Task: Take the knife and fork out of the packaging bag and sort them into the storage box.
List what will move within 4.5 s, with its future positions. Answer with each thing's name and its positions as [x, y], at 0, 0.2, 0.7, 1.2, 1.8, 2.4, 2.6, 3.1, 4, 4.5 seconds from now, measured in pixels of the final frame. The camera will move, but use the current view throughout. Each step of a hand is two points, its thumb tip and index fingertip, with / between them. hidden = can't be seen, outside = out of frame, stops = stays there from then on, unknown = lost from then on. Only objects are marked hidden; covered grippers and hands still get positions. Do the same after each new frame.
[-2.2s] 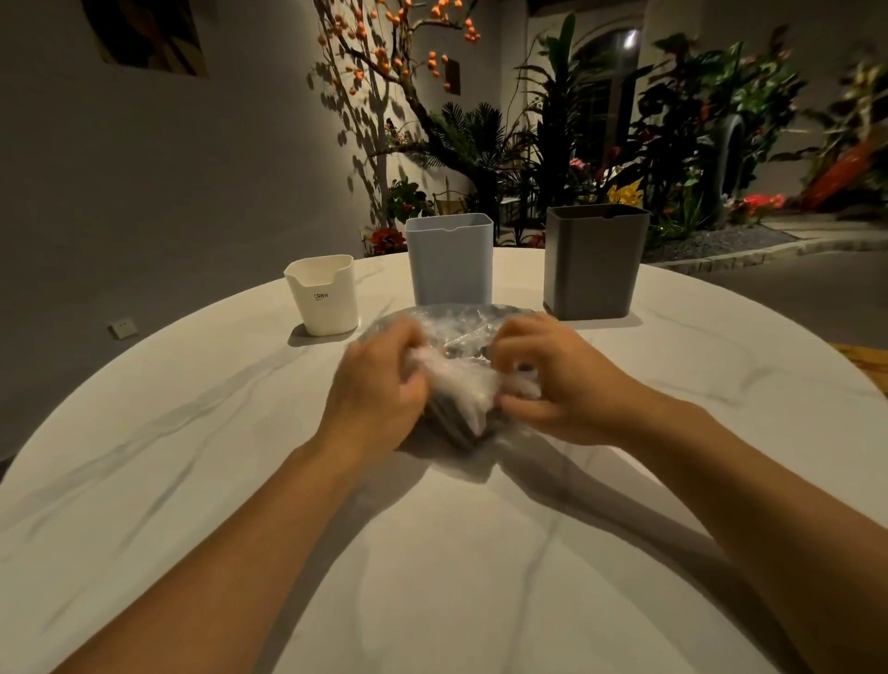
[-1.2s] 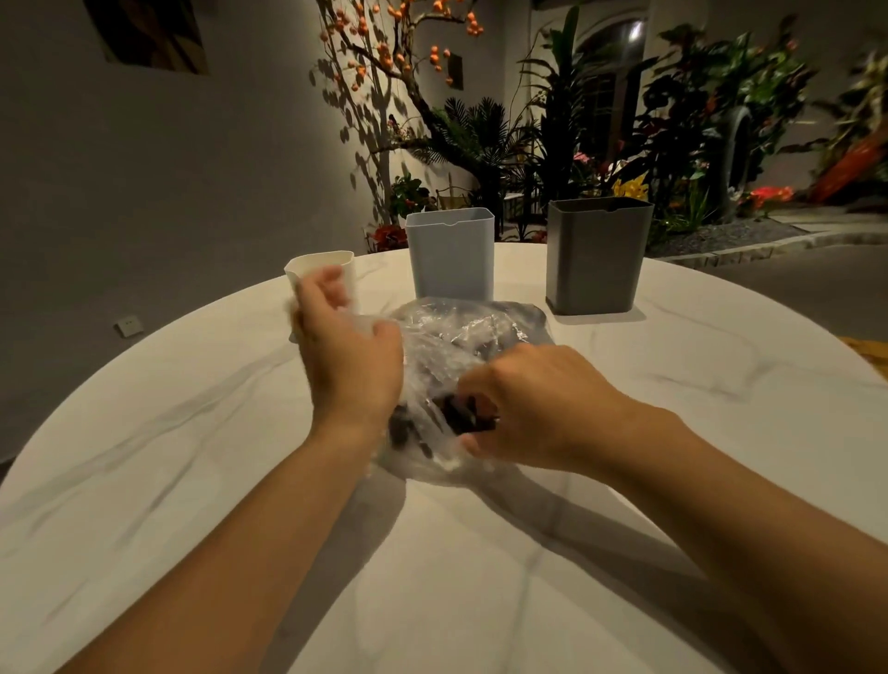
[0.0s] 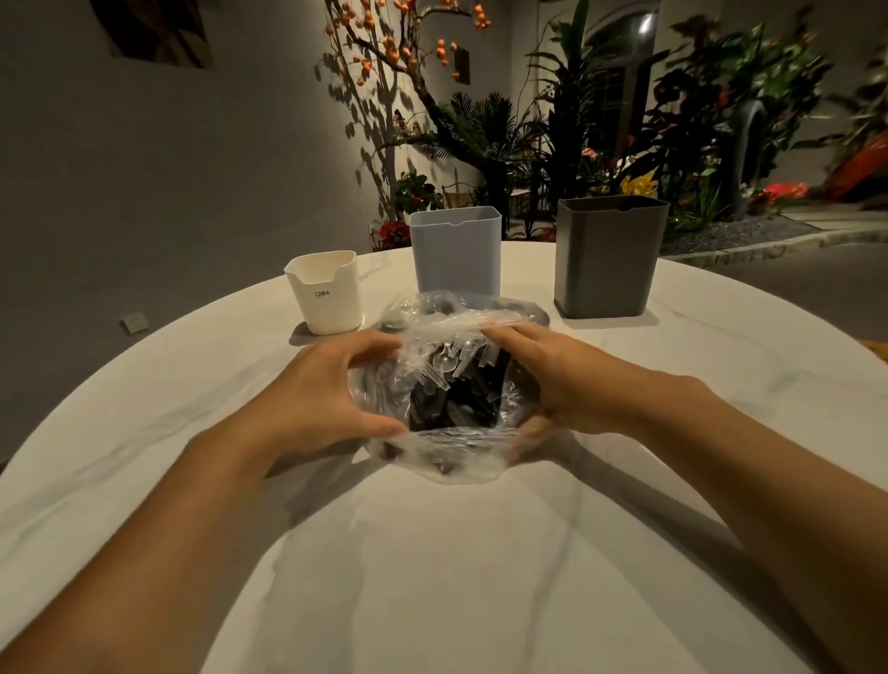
clear plastic bag of cutlery: [455, 386] [460, 390] [462, 386] [459, 386] [453, 382] [459, 385] [457, 384] [462, 387] [461, 385] [472, 394]
left hand: [409, 437]/[410, 345] [419, 449]/[415, 356] [439, 392]/[401, 348] [433, 465]/[410, 339] [418, 357]/[426, 343] [406, 356]/[428, 350] [407, 363]/[426, 355] [413, 361]/[431, 350] [424, 366]/[432, 347] [388, 295]/[417, 308]
right hand: [510, 432]/[472, 326] [514, 438]/[482, 365] [511, 346]/[523, 344] [517, 434]/[491, 342] [428, 408]/[419, 343] [462, 403]/[463, 351] [436, 414]/[441, 362] [449, 410]/[422, 357] [464, 412]/[449, 372] [482, 296]/[461, 304]

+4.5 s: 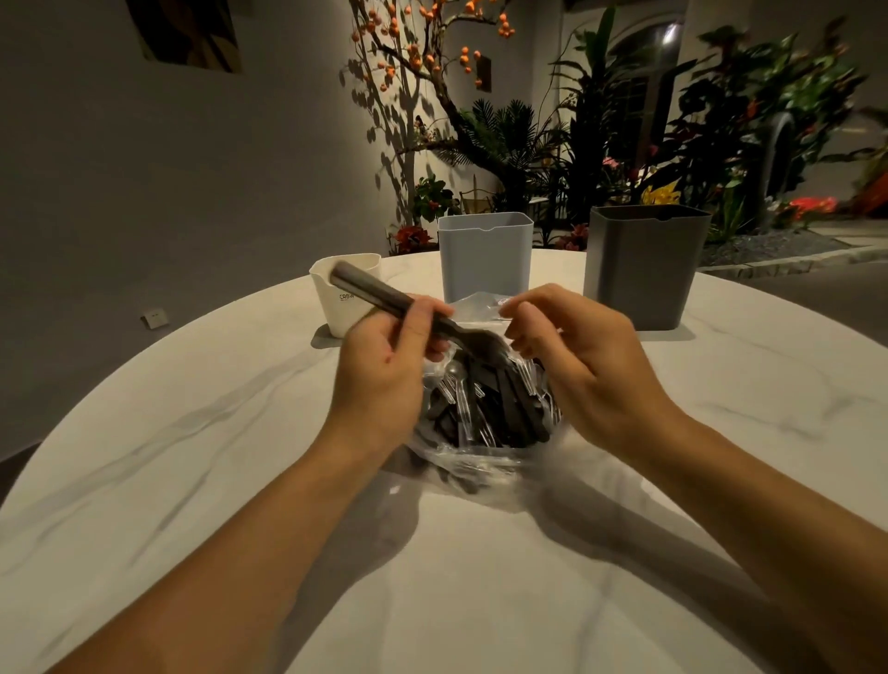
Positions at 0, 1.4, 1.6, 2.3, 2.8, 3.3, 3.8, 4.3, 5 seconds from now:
bunch of dark plastic forks: [419, 311] [486, 186] [479, 173] [484, 221] hidden hidden hidden hidden hidden
left hand: [422, 302]/[451, 316] [487, 194]/[503, 202] [460, 129]/[483, 154] [425, 155]/[449, 193] [439, 196]/[460, 247] [446, 301]/[470, 321] [444, 332]/[463, 352] stops
right hand: [523, 306]/[499, 313] [503, 159]/[492, 119] [512, 113]/[510, 63] [509, 209]/[495, 172] [462, 255]/[488, 285] [498, 390]/[446, 371] [504, 437]/[469, 408] [500, 456]/[460, 406] [504, 443]/[473, 402]

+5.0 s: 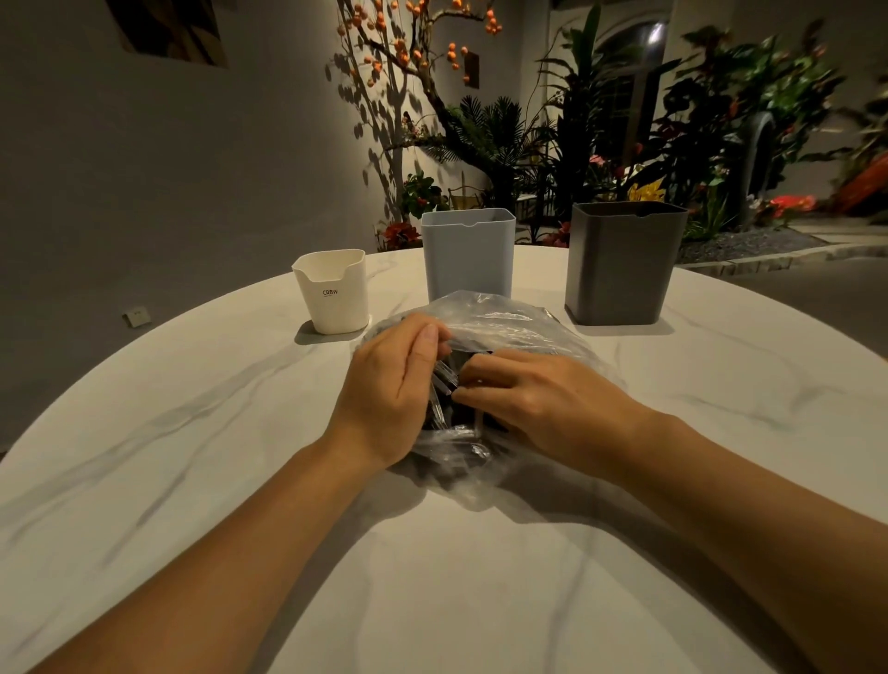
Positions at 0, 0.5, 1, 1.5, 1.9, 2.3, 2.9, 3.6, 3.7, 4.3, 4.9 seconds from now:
pair of dark plastic forks: hidden hidden [471, 363] [467, 338] [451, 301] [382, 262] [420, 302] [461, 325] [470, 316] [491, 308] [474, 337]
clear plastic utensil: hidden hidden hidden hidden hidden [359, 221] [390, 257] hidden hidden hidden hidden
left hand: [428, 328]/[447, 342] [503, 436]/[488, 375] [489, 380]/[484, 320] [472, 343]/[475, 317] [465, 313]/[458, 299] [381, 247]/[390, 259] [409, 283]/[426, 300] [432, 296]/[488, 328] [413, 304]/[474, 330] [481, 339]/[455, 315] [478, 350]/[475, 332]
right hand: [486, 435]/[455, 395] [487, 425]/[465, 380] [476, 395]/[463, 344] [478, 349]/[486, 321] [478, 318]/[476, 288] [506, 313]/[485, 294] [486, 338]/[457, 332] [487, 330]/[457, 340] [496, 320]/[462, 326] [502, 317]/[486, 320] [494, 336]/[482, 319]

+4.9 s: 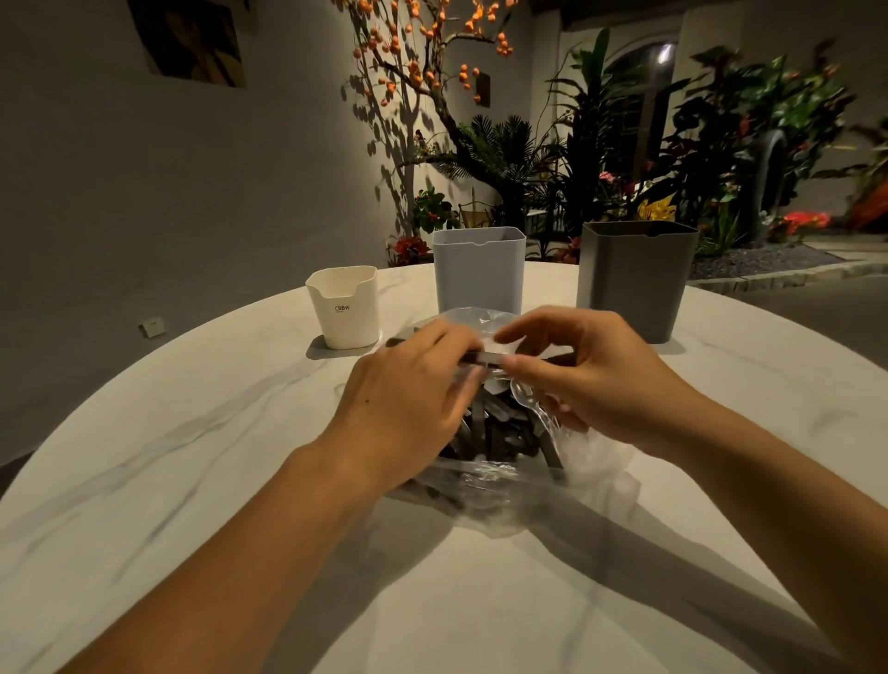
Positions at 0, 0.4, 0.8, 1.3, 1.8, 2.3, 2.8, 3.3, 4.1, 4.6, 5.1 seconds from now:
pair of dark plastic forks: [484, 357] [500, 343] [487, 296] [476, 155] [478, 200] hidden hidden hidden hidden hidden hidden
left hand: [488, 370]/[486, 352] [495, 346]/[494, 366] [496, 295]/[498, 312] [455, 150]/[486, 190] [438, 147]/[467, 195] [397, 196]/[410, 194] [302, 249]/[329, 255] [333, 222]/[355, 230] [452, 367]/[471, 329] [431, 373]/[441, 391] [455, 410]/[466, 408]
right hand: [504, 357]/[493, 340] [536, 305]/[541, 264] [516, 231]/[512, 192] [502, 100]/[494, 66] [487, 174]/[481, 144] [409, 189]/[405, 178] [345, 276]/[340, 273] [370, 240]/[376, 247] [528, 401]/[492, 382] [516, 420]/[472, 398] [527, 428]/[505, 397]

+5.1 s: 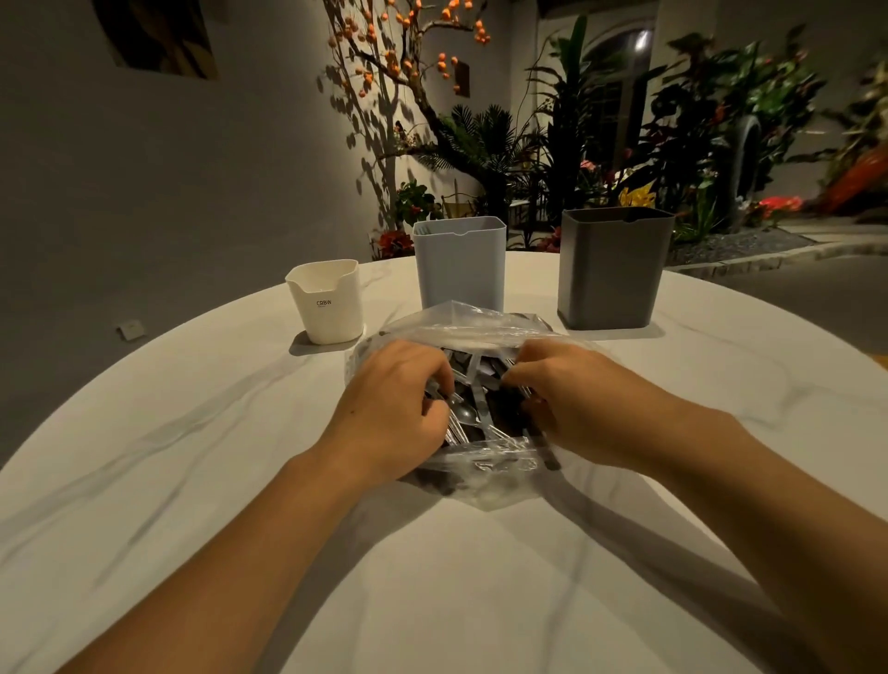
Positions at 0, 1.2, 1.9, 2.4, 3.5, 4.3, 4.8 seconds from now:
dark plastic fork: hidden hidden hidden hidden [453, 346] [481, 390] [437, 370]
clear plastic spoon: hidden hidden hidden hidden [442, 289] [430, 293] [424, 295]
left hand: [438, 400]/[449, 397] [443, 405]/[439, 400] [492, 490]/[472, 388] [502, 446]/[486, 351] [441, 294]/[453, 293] [480, 344]/[496, 334] [435, 302]/[448, 310]
right hand: [510, 414]/[488, 385] [489, 447]/[453, 404] [486, 444]/[441, 385] [485, 414]/[466, 358] [507, 296]/[505, 270] [525, 276]/[513, 247] [446, 401]/[426, 371]

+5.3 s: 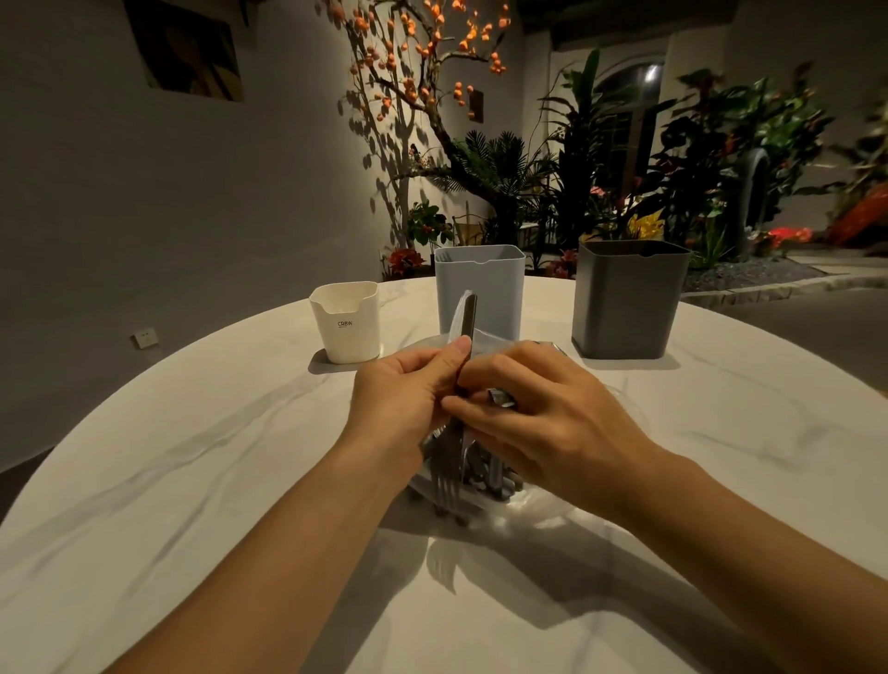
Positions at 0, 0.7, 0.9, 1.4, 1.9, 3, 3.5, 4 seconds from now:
dark plastic fork: [457, 396] [492, 235] [483, 219] [485, 191] [470, 183] hidden hidden hidden
clear plastic spoon: [455, 328] [447, 236] [462, 211] [451, 199] [442, 190] [362, 213] [336, 238] hidden
left hand: [467, 338]/[476, 351] [445, 241]/[458, 246] [458, 215]/[476, 228] [443, 186]/[454, 193] [440, 202]/[450, 206] [362, 219]/[376, 228] [335, 234]/[340, 235] [287, 269]/[305, 264]
right hand: [468, 444]/[446, 401] [503, 209]/[494, 145] [495, 185]/[493, 110] [506, 130]/[507, 107] [493, 146]/[492, 110] [375, 210]/[376, 240] [328, 212]/[330, 199] [342, 296]/[341, 289]

